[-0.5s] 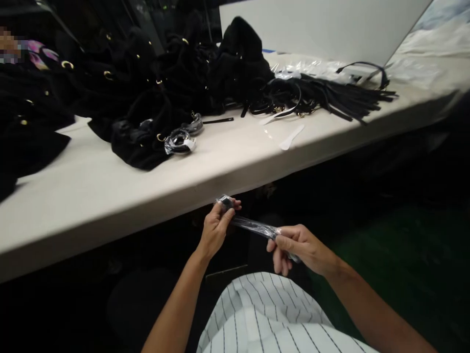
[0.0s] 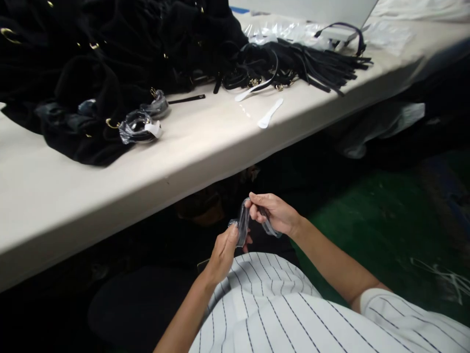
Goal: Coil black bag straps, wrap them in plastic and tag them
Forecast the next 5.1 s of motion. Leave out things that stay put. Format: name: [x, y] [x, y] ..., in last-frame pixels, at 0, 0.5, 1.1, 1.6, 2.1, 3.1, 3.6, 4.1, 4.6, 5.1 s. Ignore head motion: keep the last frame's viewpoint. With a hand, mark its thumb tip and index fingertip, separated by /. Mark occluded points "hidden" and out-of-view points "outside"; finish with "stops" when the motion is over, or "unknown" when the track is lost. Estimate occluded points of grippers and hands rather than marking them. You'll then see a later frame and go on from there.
black strap in clear plastic sleeve: [241, 226] [231, 231] [160, 199] [199, 206] [230, 235] [173, 206] [193, 209] [221, 222] [205, 232] [173, 214]
left hand: [238, 228]/[250, 233] [226, 236]/[241, 242] [155, 197]/[161, 185] [206, 216]/[208, 198] [232, 250]/[240, 245] [171, 201]/[174, 190] [203, 218]/[204, 204] [226, 241]/[228, 238] [203, 234]/[217, 225] [168, 207]/[177, 201]
right hand: [249, 193]/[247, 206] [239, 211]/[240, 214] [225, 226]/[215, 217] [234, 238]/[231, 252] [242, 180]/[244, 193] [222, 237]/[212, 223] [229, 236]/[230, 253] [235, 182]/[223, 186] [228, 199]/[206, 217] [213, 243]/[211, 249]

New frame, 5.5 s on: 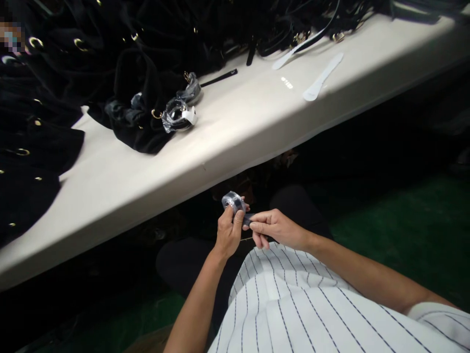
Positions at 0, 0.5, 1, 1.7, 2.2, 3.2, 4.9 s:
black strap in clear plastic sleeve: [234, 204] [241, 211] [248, 230] [249, 235] [241, 220] [245, 210] [263, 214]
left hand: [241, 211]/[244, 201] [247, 223]/[251, 213] [256, 238]/[255, 244] [240, 230]/[255, 233] [225, 215]/[242, 213] [234, 212]/[239, 206] [252, 206]/[257, 202]
right hand: [249, 225]/[249, 236] [256, 217]/[256, 225] [265, 211]/[260, 207] [255, 218]/[242, 208] [252, 216]/[239, 213] [250, 207]/[245, 193] [265, 198]/[258, 193]

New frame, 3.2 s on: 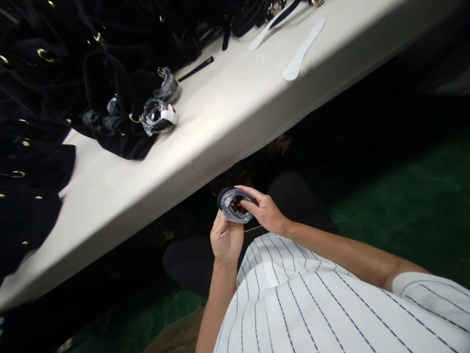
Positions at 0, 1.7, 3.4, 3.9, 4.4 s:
black strap in clear plastic sleeve: [236, 205] [256, 205] [254, 204] [247, 211] [239, 218]
white plastic tie tag: [303, 50] [303, 50] [303, 50] [301, 52] [269, 81]
left hand: [224, 208]/[229, 201] [245, 200]/[250, 194] unknown
right hand: [240, 201]/[235, 188] [254, 190]/[251, 186] [260, 200]/[253, 190] [301, 48]/[317, 50] [267, 84]/[275, 88]

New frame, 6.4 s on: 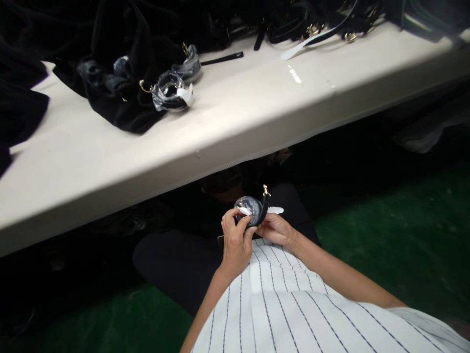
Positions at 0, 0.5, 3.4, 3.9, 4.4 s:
black strap in clear plastic sleeve: [250, 210] [251, 211] hidden [248, 253] [255, 259]
white plastic tie tag: [267, 210] [269, 209] hidden [252, 236] [252, 246]

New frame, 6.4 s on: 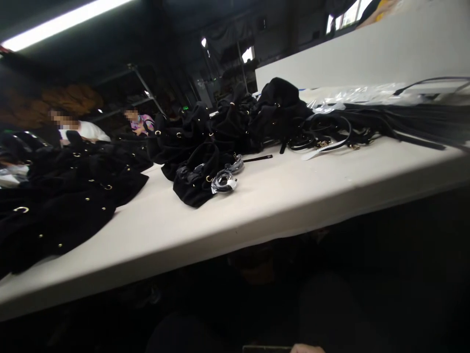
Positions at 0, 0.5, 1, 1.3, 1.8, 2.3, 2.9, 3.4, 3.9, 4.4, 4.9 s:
black strap in clear plastic sleeve: hidden hidden outside outside outside outside outside outside [270, 341] [274, 334] [283, 351]
white plastic tie tag: hidden hidden outside outside outside outside outside outside outside [282, 352] outside

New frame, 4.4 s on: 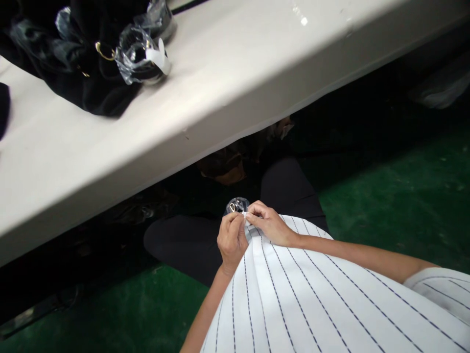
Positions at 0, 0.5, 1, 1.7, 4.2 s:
black strap in clear plastic sleeve: [238, 209] [245, 215] [243, 225] [247, 214] [157, 31]
white plastic tie tag: [245, 217] [244, 220] [238, 222] [245, 206] hidden
left hand: [243, 223]/[246, 218] [234, 225]/[237, 225] [224, 217]/[226, 221] [238, 217]/[240, 212] unknown
right hand: [246, 214]/[252, 223] [247, 218]/[252, 223] [244, 219]/[248, 224] [253, 203]/[256, 211] outside/[171, 16]

